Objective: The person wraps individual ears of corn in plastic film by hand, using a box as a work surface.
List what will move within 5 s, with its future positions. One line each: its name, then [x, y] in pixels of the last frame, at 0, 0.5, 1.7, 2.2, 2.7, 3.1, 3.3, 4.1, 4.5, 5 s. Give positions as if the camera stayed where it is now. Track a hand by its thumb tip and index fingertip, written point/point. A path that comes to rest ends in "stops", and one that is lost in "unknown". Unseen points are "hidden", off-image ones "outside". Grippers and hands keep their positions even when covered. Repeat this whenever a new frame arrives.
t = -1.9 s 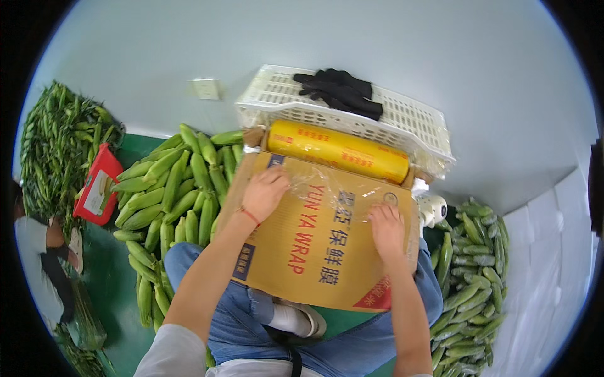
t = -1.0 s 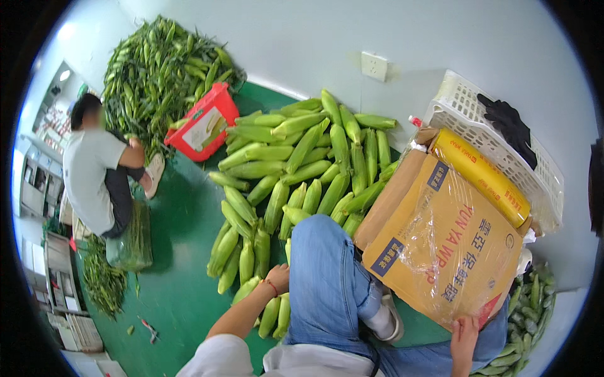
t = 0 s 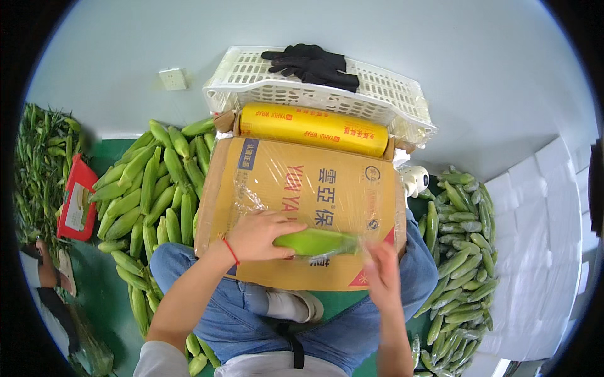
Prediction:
green ear of corn: [311, 242] [290, 219] [271, 317] [290, 303] [324, 288] [394, 289] [459, 300] hidden hidden hidden
left hand: [290, 257]/[303, 229] [215, 200]/[218, 205] [286, 178]/[288, 157] [254, 245]/[269, 221] [284, 313]/[274, 290] [370, 334]/[372, 286] [358, 306]/[375, 273] [223, 208]/[222, 204] [185, 307]/[182, 303] [196, 358]/[180, 348]
right hand: [360, 262]/[364, 251] [324, 207]/[327, 206] [295, 327]/[292, 299] [307, 295]/[278, 329] [381, 246]/[371, 242] [393, 310]/[370, 280] [472, 301]/[461, 290] [397, 222]/[394, 221] [366, 271]/[367, 270] [365, 269]/[366, 269]

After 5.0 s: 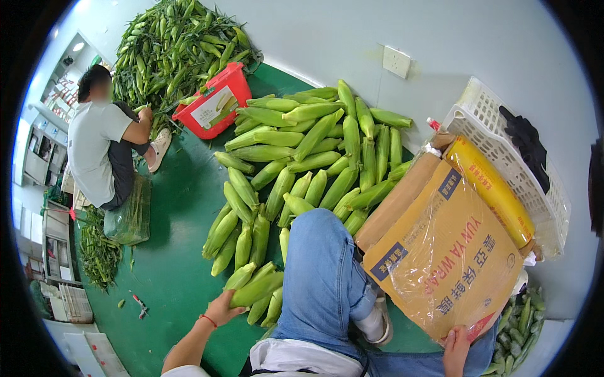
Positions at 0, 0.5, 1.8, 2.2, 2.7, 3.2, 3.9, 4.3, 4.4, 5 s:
green ear of corn: [256, 289] [443, 292] [450, 283] [433, 300] [422, 279] [435, 342] [427, 346] outside outside hidden
left hand: [244, 309]/[234, 291] [405, 292]/[430, 267] [456, 269]/[459, 257] [430, 297]/[438, 281] [451, 231]/[466, 206] [460, 304]/[474, 275] [389, 353]/[405, 324] [432, 376]/[460, 361] [435, 358]/[460, 345] [443, 213]/[449, 203]
right hand: [452, 332]/[451, 332] [441, 331]/[443, 333] [442, 292]/[460, 283] [421, 313]/[446, 287] [423, 303]/[440, 278] [438, 338]/[408, 352] [482, 327]/[480, 320] outside/[462, 365] outside [484, 283]/[494, 274]

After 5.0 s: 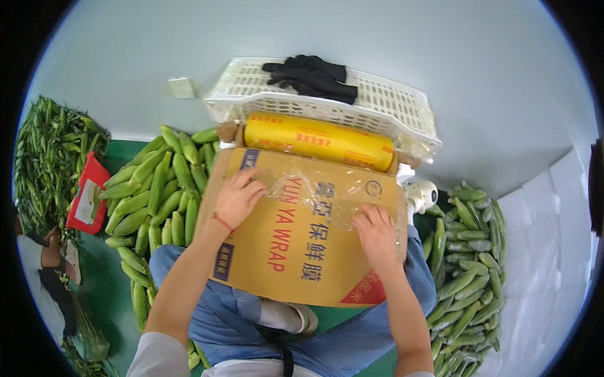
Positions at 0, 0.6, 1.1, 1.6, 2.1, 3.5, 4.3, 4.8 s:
green ear of corn: hidden hidden [208, 327] [171, 312] [289, 270] [298, 265] [302, 328] [289, 302]
left hand: [259, 193]/[258, 182] [168, 287]/[167, 283] [232, 314]/[229, 309] [177, 337]/[178, 332] [239, 298]/[239, 262] [295, 252]/[284, 214] [296, 293]/[305, 255] [219, 263]/[231, 267]
right hand: [355, 227]/[360, 214] [373, 295]/[374, 297] [368, 290]/[368, 287] [363, 293]/[364, 293] [352, 304]/[353, 300] [299, 276]/[310, 255] [323, 305]/[283, 328] [320, 311]/[323, 300]

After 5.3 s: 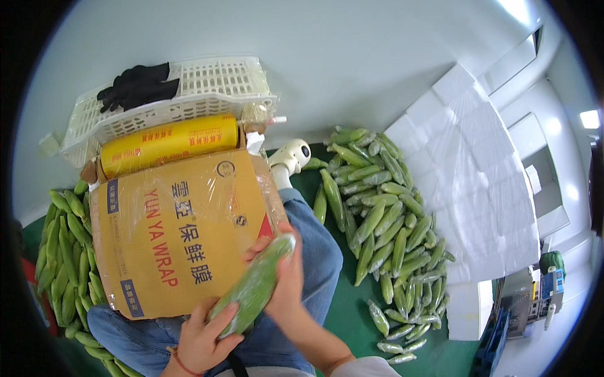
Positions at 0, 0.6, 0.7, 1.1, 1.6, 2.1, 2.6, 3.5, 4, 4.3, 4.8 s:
green ear of corn: [96, 289] [96, 289] [96, 289] [96, 289] [96, 289] [97, 318] [77, 311] [187, 250] [206, 282] [192, 238] [197, 336]
left hand: [242, 332]/[228, 300] [151, 250]/[139, 230] [139, 228]/[131, 214] [146, 225]/[138, 213] [131, 229]/[128, 224] [103, 330]/[95, 331] [103, 343]/[81, 331] [122, 282]/[121, 281] [190, 283]/[180, 268] [166, 225]/[148, 195] [169, 210]/[168, 186]
right hand: [273, 264]/[257, 246] [293, 208]/[294, 191] [243, 218]/[239, 199] [245, 187]/[248, 185] [256, 182]/[255, 183] [264, 269]/[268, 259] [255, 277]/[269, 277] [191, 245]/[194, 231] [190, 260]/[205, 254] [181, 266]/[176, 241] [214, 340]/[199, 310]

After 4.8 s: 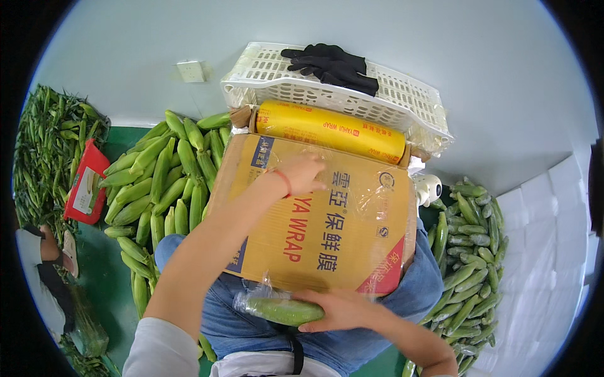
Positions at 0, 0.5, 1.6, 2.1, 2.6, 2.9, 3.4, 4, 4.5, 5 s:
green ear of corn: [282, 310] [307, 309] [503, 286] hidden hidden hidden hidden hidden hidden hidden
green ear of corn: [158, 297] [158, 297] [158, 297] [158, 297] [158, 297] [166, 296] [310, 268] [312, 245] [314, 278] [302, 234]
left hand: [325, 192]/[330, 170] [281, 248]/[283, 236] [302, 266]/[316, 248] [287, 165]/[286, 161] [199, 281]/[196, 280] [178, 307]/[166, 305] [288, 281]/[299, 256] [260, 248]/[258, 243] [311, 280]/[307, 258] [312, 188]/[315, 157]
right hand: [305, 322]/[304, 290] [330, 299]/[298, 312] [494, 291]/[488, 286] [387, 201]/[389, 196] [379, 293]/[382, 289] [372, 291]/[376, 289] [370, 298]/[371, 294] [324, 263]/[339, 236] [317, 291]/[329, 267] [309, 254]/[320, 226]

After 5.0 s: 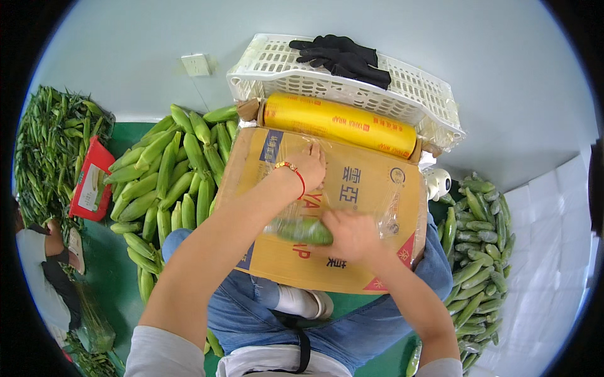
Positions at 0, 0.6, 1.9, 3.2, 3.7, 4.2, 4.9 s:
green ear of corn: [305, 230] [311, 306] hidden hidden hidden hidden hidden
green ear of corn: hidden hidden hidden [171, 277] [326, 253] [313, 233] [318, 224]
left hand: [313, 181]/[316, 149] [304, 259]/[308, 235] [296, 229]/[297, 201] [179, 283]/[181, 281] [299, 264]/[325, 244] [243, 241]/[243, 237] [321, 203]/[320, 168]
right hand: [312, 250]/[323, 221] [326, 294]/[282, 313] [467, 262]/[466, 249] [381, 277]/[385, 271] [369, 291]/[370, 288] [323, 240]/[336, 222] [321, 239]/[330, 208]

